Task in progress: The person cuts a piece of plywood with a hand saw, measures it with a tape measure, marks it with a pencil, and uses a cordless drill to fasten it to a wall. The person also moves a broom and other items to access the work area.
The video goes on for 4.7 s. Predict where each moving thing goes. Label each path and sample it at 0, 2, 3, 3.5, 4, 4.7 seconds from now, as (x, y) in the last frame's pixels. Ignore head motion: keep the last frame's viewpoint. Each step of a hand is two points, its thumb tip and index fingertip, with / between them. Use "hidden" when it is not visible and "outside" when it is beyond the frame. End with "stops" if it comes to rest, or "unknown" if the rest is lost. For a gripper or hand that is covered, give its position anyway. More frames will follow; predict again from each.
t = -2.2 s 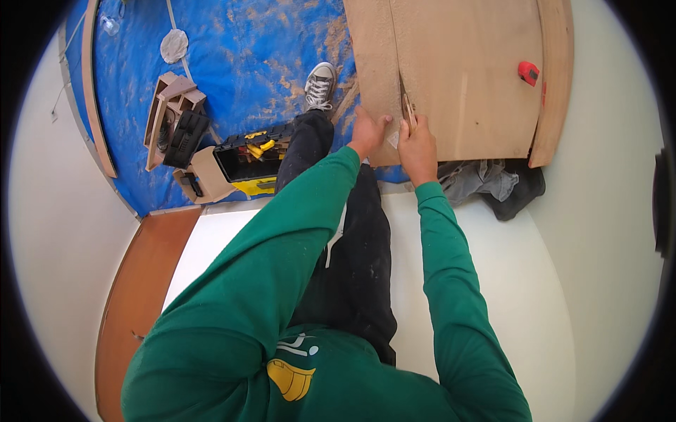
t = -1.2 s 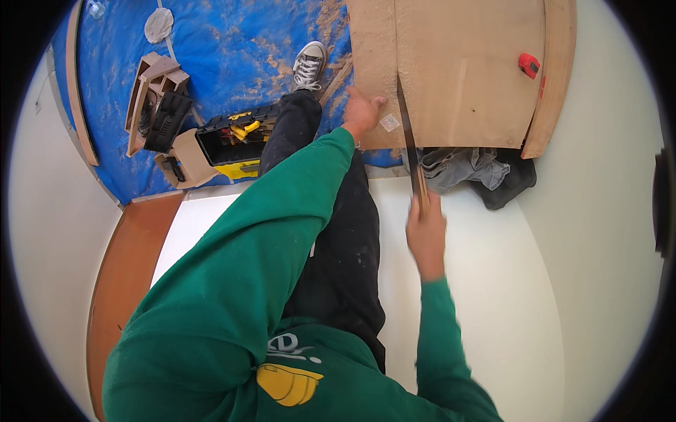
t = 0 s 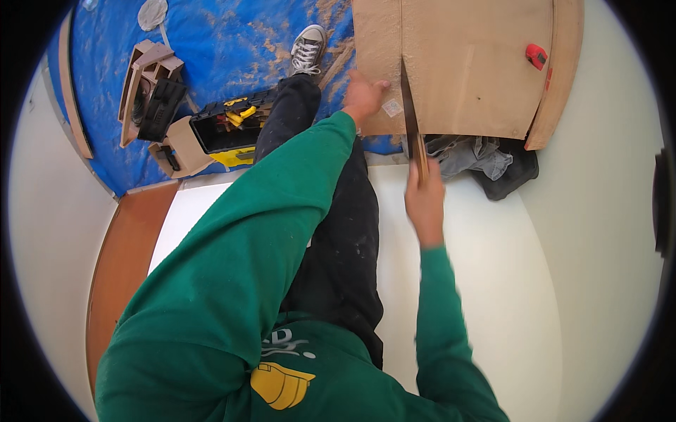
hand saw with wooden handle: (412, 124) (394, 160) (413, 104) (398, 123) (410, 167) (413, 173)
long narrow plywood strip: (378, 53) (358, 68) (384, 65) (373, 66) stops
left hand: (388, 83)/(354, 75) (371, 87)/(340, 79) (391, 87)/(357, 79) (381, 86)/(351, 79) (385, 85)/(352, 79) (379, 109)/(360, 101)
right hand: (415, 163)/(422, 160) (397, 174)/(406, 167) (408, 129)/(416, 128) (400, 172)/(408, 170) (412, 212)/(421, 209) (418, 222)/(428, 206)

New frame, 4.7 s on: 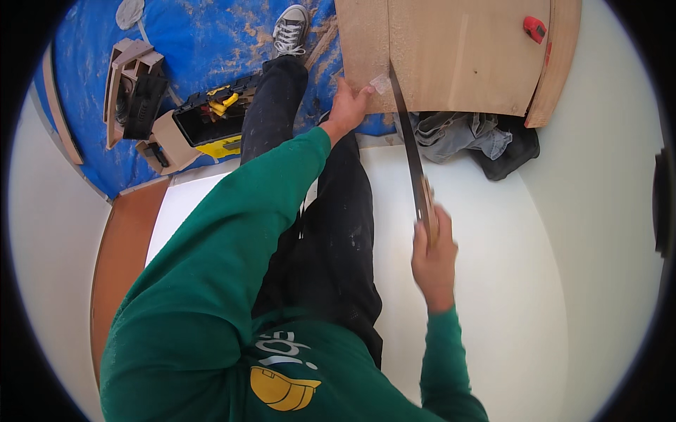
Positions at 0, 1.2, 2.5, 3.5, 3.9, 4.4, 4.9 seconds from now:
hand saw with wooden handle: (413, 156) (417, 174) (400, 114) (403, 168) (394, 107) (401, 98) (393, 96)
long narrow plywood strip: (364, 42) (364, 48) (369, 46) (355, 47) (360, 44) (371, 54) (367, 45)
right hand: (420, 215)/(432, 195) (421, 233)/(433, 216) (407, 159)/(418, 147) (409, 226)/(420, 212) (400, 144)/(409, 133) (400, 128)/(409, 119) (392, 128)/(401, 118)

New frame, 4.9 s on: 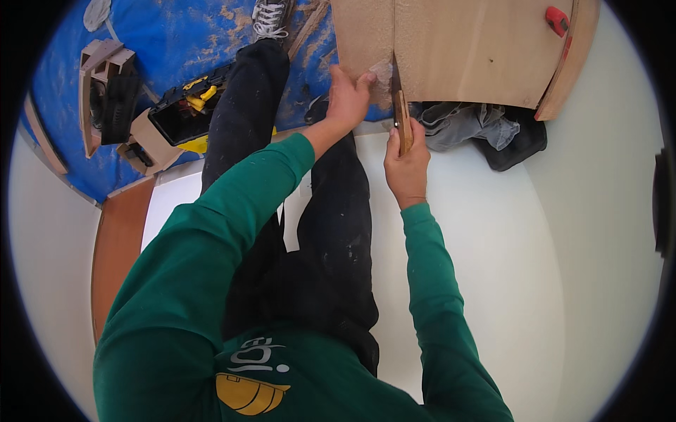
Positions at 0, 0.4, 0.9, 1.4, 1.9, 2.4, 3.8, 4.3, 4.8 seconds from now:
hand saw with wooden handle: (399, 103) (432, 198) (412, 210) (405, 152) (412, 120) (403, 113) (414, 126) (410, 126) (407, 139)
long narrow plywood strip: (363, 36) (369, 39) (353, 51) (349, 35) (365, 41) (364, 41) (359, 28) (365, 38) (365, 41)
left hand: (373, 75)/(344, 70) (378, 84)/(348, 76) (365, 93)/(336, 88) (365, 74)/(337, 70) (378, 83)/(349, 79) (373, 82)/(346, 77) (376, 70)/(346, 66) (375, 81)/(349, 79) (377, 80)/(350, 77)
right hand: (398, 144)/(409, 131) (433, 268)/(447, 249) (418, 276)/(430, 257) (415, 207)/(426, 189) (413, 162)/(422, 149) (400, 142)/(411, 129) (418, 174)/(428, 158) (409, 160)/(417, 147) (408, 179)/(418, 165)

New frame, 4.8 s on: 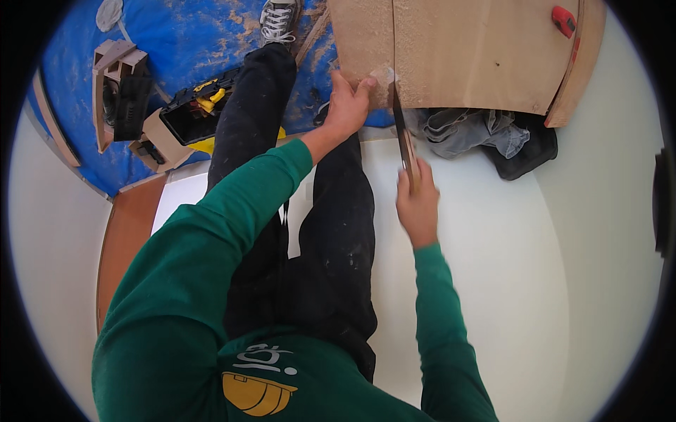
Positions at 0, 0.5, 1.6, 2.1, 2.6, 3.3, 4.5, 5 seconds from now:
hand saw with wooden handle: (402, 137) (439, 234) (633, 262) stops
long narrow plywood strip: (362, 38) (325, 1) hidden hidden hidden hidden hidden hidden
left hand: (374, 77)/(348, 74) (350, 106)/(326, 98) outside/(378, 387) unknown
right hand: (405, 179)/(417, 164) (439, 320)/(457, 297) outside/(468, 398) unknown

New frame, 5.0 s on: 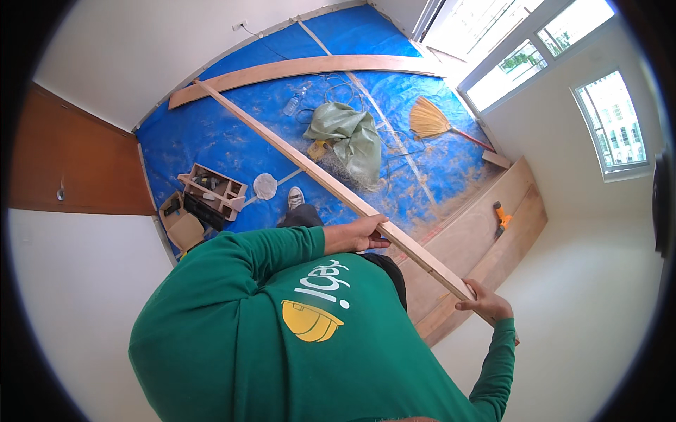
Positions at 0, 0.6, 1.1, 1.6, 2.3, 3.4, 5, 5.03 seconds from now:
long narrow plywood strip: (338, 190) (353, 91) (408, 71) (468, 59) (428, 42) (286, 48) stops
left hand: (384, 213)/(383, 220) (333, 95)/(342, 102) (377, 58)/(384, 63) (408, 60)/(414, 63) (426, 49)/(429, 52) (410, 50)/(406, 61) (525, 142)/(522, 142) (527, 149)/(523, 149)
right hand: (457, 305)/(462, 282) (515, 177)/(530, 136) (559, 140)/(549, 156) (572, 98)/(563, 97) (541, 74)/(535, 76) outside/(444, 4) (489, 69)/(483, 70) (489, 72)/(484, 73)

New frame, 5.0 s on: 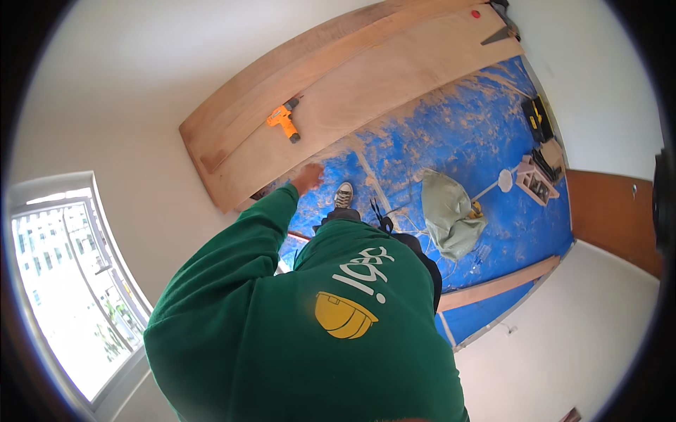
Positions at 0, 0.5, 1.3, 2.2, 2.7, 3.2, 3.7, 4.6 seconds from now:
left hand: (324, 174)/(322, 175) (340, 194)/(340, 197) (360, 158)/(360, 162) (397, 61)/(392, 65) (459, 68)/(457, 72) (476, 37)/(464, 34) (497, 14)/(492, 6) (491, 11)/(487, 3)
right hand: (434, 276)/(433, 273) (466, 210)/(464, 208) (493, 173)/(490, 175) (495, 157)/(492, 160) (548, 137)/(543, 140) (540, 118)/(535, 121) (531, 78)/(529, 88) (505, 53)/(504, 59)

